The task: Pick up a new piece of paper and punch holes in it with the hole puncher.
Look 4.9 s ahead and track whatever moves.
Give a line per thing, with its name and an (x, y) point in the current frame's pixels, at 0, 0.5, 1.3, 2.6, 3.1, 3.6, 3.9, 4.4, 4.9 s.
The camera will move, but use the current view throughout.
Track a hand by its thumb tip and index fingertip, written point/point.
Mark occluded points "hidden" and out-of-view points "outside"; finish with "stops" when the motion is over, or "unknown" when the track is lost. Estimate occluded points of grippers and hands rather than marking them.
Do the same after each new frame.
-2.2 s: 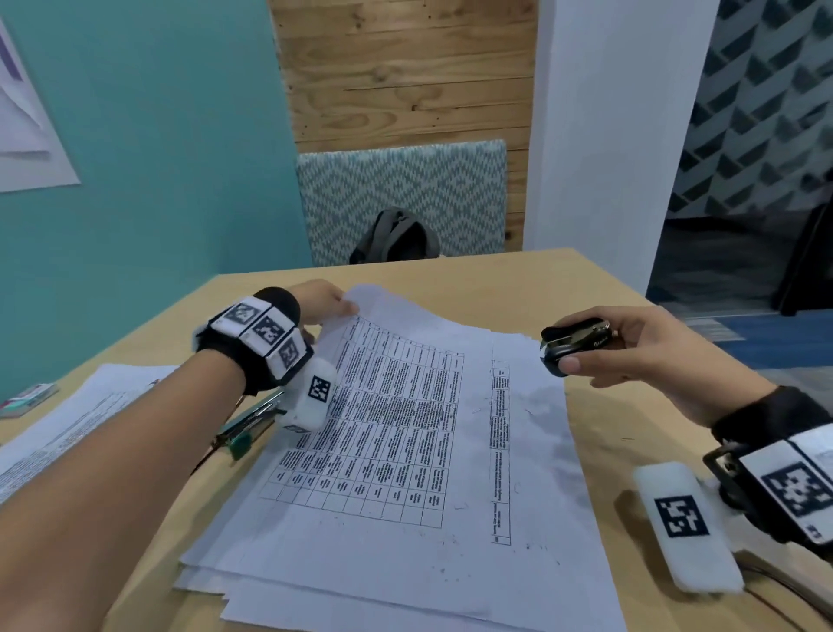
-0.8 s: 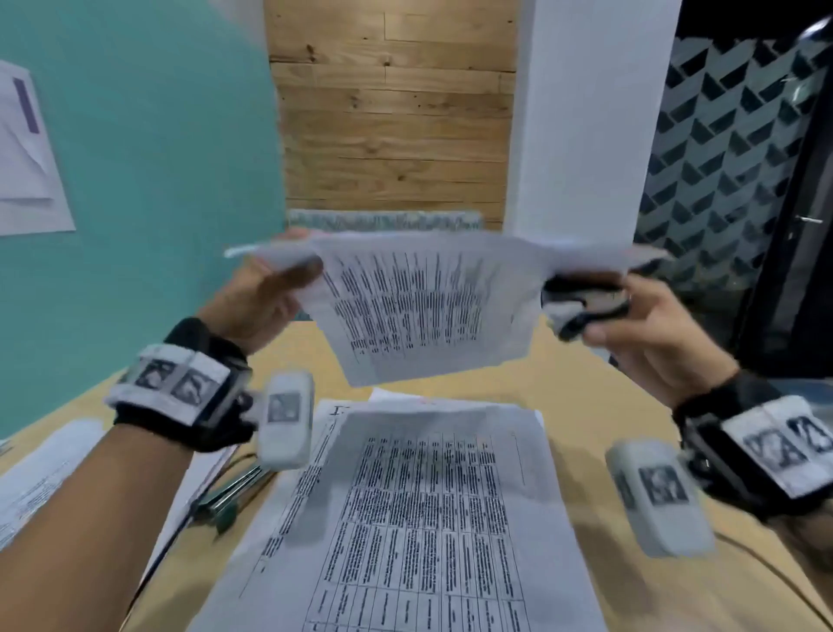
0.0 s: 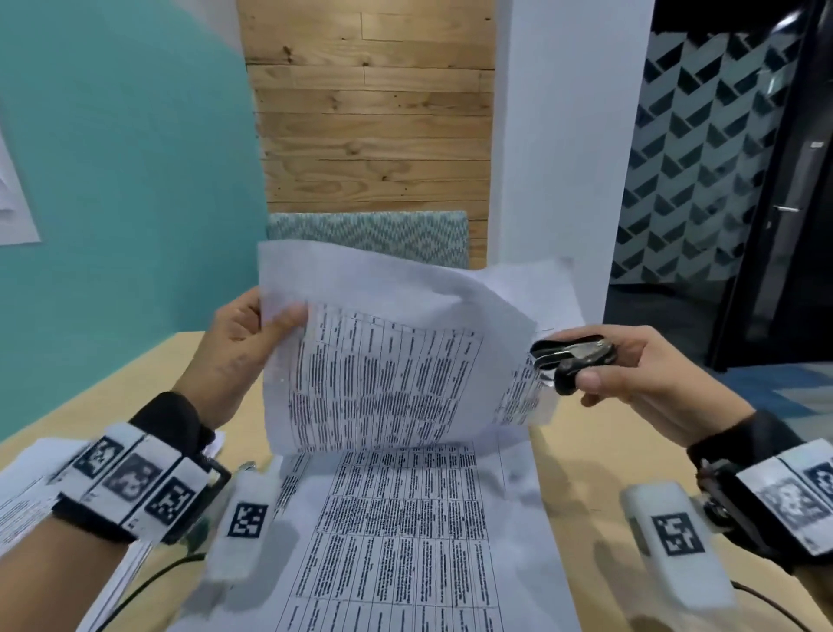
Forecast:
black claw-style puncher (staple remover): (573, 360) (539, 387) (487, 392) (436, 393) (438, 397) (441, 398) (453, 367) (457, 359) (454, 369)
printed paper with table: (404, 358) (410, 374) (415, 443) (398, 469) (397, 473) (394, 472) (401, 448) (405, 446) (404, 454)
left hand: (303, 309)/(318, 290) (466, 310)/(428, 328) (447, 358)/(437, 377) (417, 386)/(430, 354) (413, 380)/(434, 368) (419, 399)/(431, 384) (416, 381)/(426, 363) (430, 390)/(424, 351) (421, 388)/(417, 363)
right hand: (608, 396)/(546, 344) (573, 435)/(508, 370) (473, 436)/(447, 371) (425, 425)/(408, 377) (427, 427)/(425, 397) (431, 416)/(435, 399) (428, 395)/(426, 364) (442, 394)/(435, 357) (434, 398)/(427, 364)

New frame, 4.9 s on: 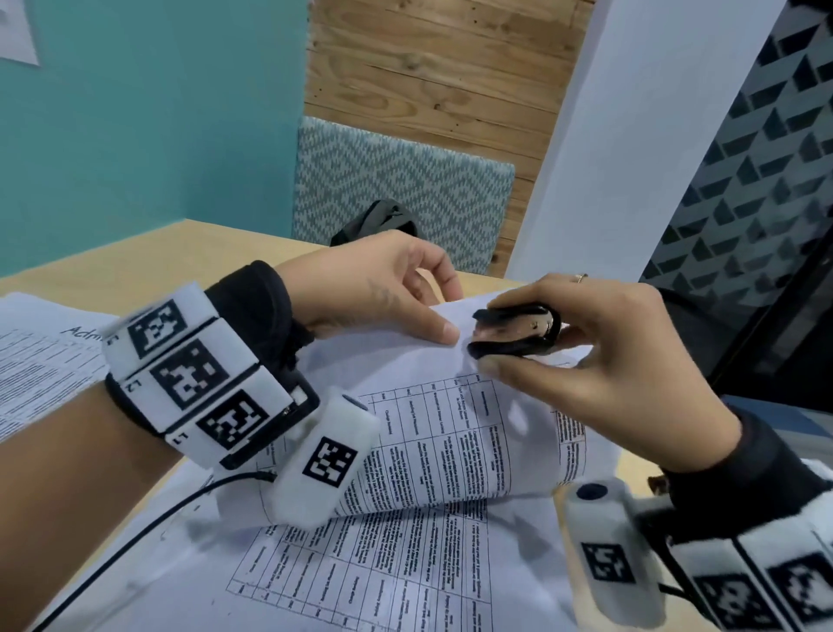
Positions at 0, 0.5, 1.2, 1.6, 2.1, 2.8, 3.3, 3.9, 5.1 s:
black claw-style puncher (staple remover): (515, 331) (542, 306) (493, 342) (491, 350) (503, 343) (539, 312) (570, 310) (591, 400) hidden
printed paper with table: (423, 414) (433, 417) (414, 420) (416, 422) (421, 418) (438, 406) (438, 394) (452, 391) hidden
left hand: (461, 343)/(463, 312) (443, 358)/(456, 342) (454, 345)/(477, 308) (455, 341)/(478, 313) (465, 355)/(478, 327) (476, 331)/(483, 302) (451, 316)/(439, 328) (543, 308)/(427, 299) unknown
right hand: (482, 361)/(480, 316) (521, 342)/(505, 294) (475, 365)/(464, 311) (471, 365)/(464, 322) (474, 359)/(477, 320) (503, 359)/(504, 295) (545, 349)/(532, 297) (585, 454)/(551, 386) unknown

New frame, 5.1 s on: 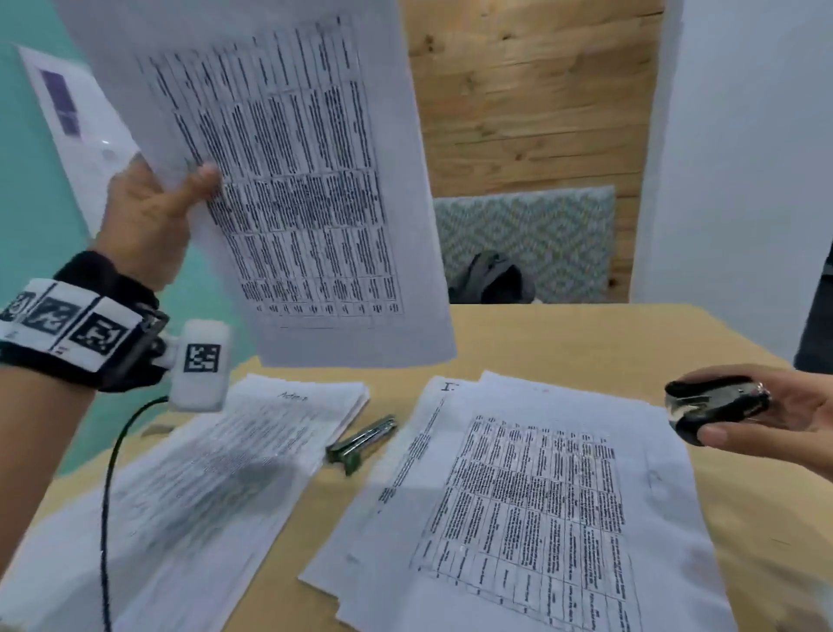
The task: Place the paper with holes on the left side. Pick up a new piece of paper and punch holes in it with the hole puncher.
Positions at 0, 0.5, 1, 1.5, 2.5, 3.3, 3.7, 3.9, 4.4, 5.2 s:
black claw-style puncher (staple remover): hidden hidden hidden (723, 412) (677, 360) (620, 321) (619, 352) (619, 353) (625, 353) (641, 243)
printed paper with table: (540, 502) (540, 502) (540, 502) (540, 502) (534, 436) (519, 401) (518, 432) (520, 438) (523, 440) (519, 287)

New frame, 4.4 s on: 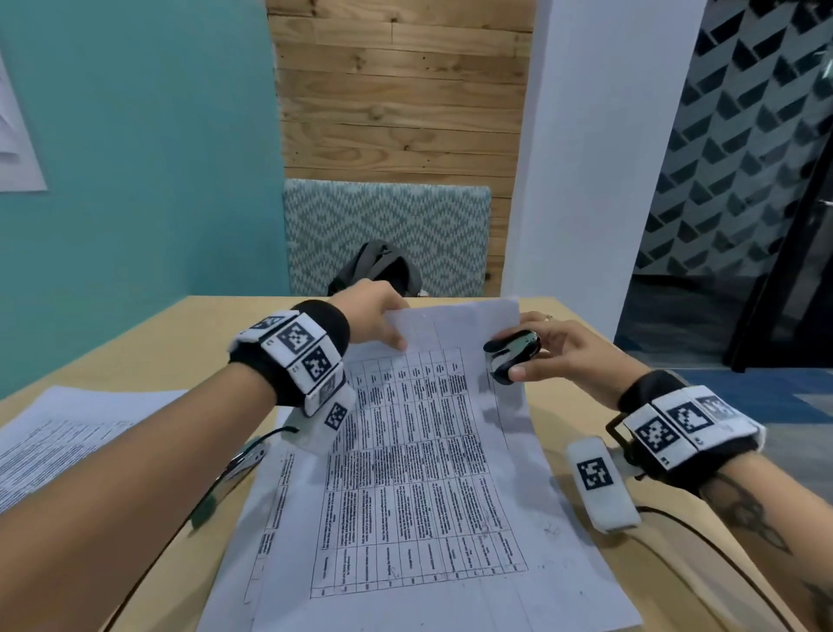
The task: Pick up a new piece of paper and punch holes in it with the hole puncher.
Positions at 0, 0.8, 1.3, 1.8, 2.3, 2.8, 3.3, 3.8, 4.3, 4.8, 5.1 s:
black claw-style puncher (staple remover): (512, 353) (531, 245) (576, 418) (548, 449) (579, 305) (457, 359) (453, 370) (453, 379) (457, 379) (460, 371) (473, 348)
printed paper with table: (416, 463) (415, 297) (432, 354) (409, 439) (424, 432) (395, 434) (410, 450) (411, 451) (412, 451) (407, 445) (406, 441)
left hand: (409, 343)/(408, 327) (356, 278)/(347, 270) (321, 345)/(356, 311) (394, 322)/(370, 267) (439, 349)/(405, 362) (426, 349)/(404, 365) (442, 366)/(425, 385) (433, 363)/(434, 384) (436, 361)/(439, 382) (436, 382)/(438, 384) (440, 364)/(441, 364)
right hand: (513, 381)/(491, 349) (516, 275)/(507, 227) (601, 471)/(543, 395) (566, 480)/(513, 442) (572, 342)/(551, 289) (454, 384)/(431, 335) (441, 400)/(427, 350) (449, 404)/(434, 364) (449, 402)/(444, 371) (447, 392)/(450, 372) (449, 380)/(453, 353)

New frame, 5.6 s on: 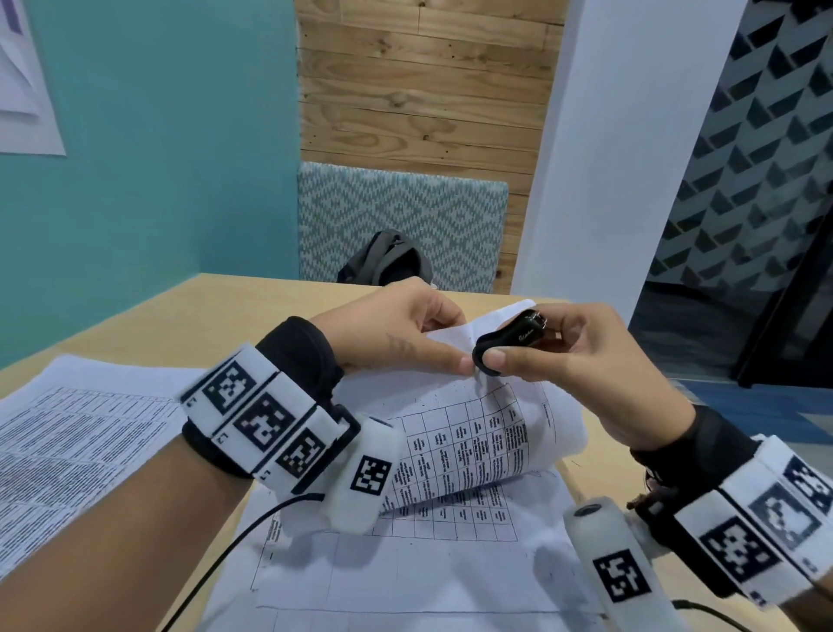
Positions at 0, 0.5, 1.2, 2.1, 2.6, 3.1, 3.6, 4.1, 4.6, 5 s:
black claw-style puncher (staple remover): (510, 340) (511, 348) (530, 341) (516, 353) (511, 359) (504, 364) (519, 345) (525, 334) (530, 319) (539, 319)
printed paper with table: (440, 433) (444, 415) (449, 427) (436, 436) (438, 438) (435, 437) (441, 433) (459, 445) (469, 432) (469, 438)
left hand: (478, 366)/(470, 364) (498, 369)/(459, 367) (486, 377)/(479, 380) (460, 383)/(483, 371) (475, 348)/(481, 366) (475, 348)/(477, 364) (475, 349)/(480, 357) (484, 337)/(470, 342) (498, 326)/(496, 336) (504, 345)/(504, 338)
right hand: (477, 372)/(486, 352) (482, 359)/(489, 364) (513, 356)/(508, 353) (508, 383)/(485, 335) (501, 384)/(484, 339) (495, 374)/(500, 359) (497, 374)/(493, 332) (498, 375)/(495, 321) (499, 342)/(507, 324) (518, 333)/(515, 329)

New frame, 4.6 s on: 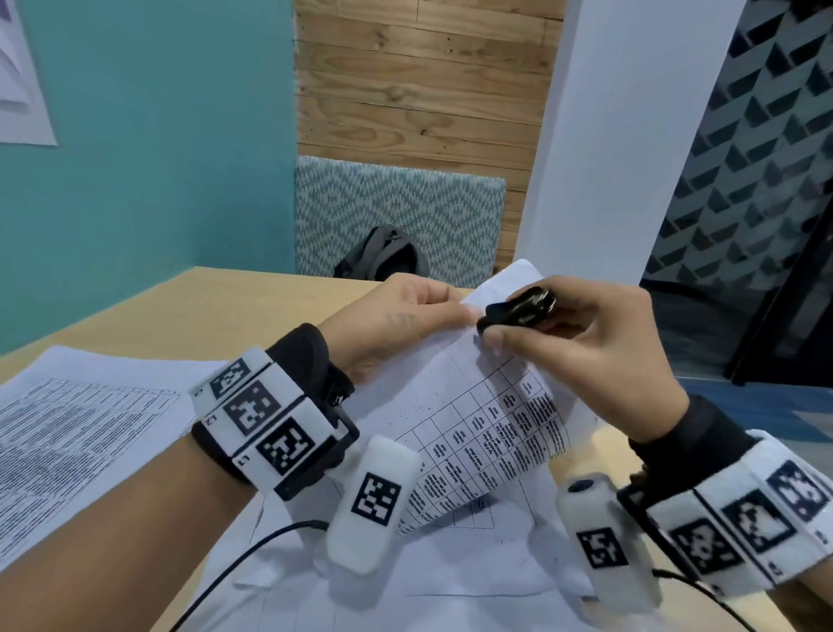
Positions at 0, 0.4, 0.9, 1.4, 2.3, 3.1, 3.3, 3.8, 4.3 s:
black claw-style puncher (staple remover): (517, 311) (525, 312) (521, 330) (515, 321) (531, 361) (600, 281) (593, 276) (521, 356) (511, 377)
printed paper with table: (456, 424) (456, 430) (455, 405) (441, 410) (445, 386) (463, 299) (390, 205) outside outside
left hand: (486, 319)/(484, 329) (492, 338)/(492, 332) (492, 356)/(474, 362) (465, 339)/(476, 350) (494, 294)/(402, 315) (384, 291)/(374, 287) (271, 170)/(292, 179) outside outside
right hand: (486, 335)/(494, 317) (504, 326)/(502, 321) (490, 346)/(502, 340) (498, 351)/(487, 308) (534, 397)/(500, 361) (603, 311)/(569, 271) (580, 298)/(560, 273) (551, 384)/(480, 334) (479, 395)/(486, 386)

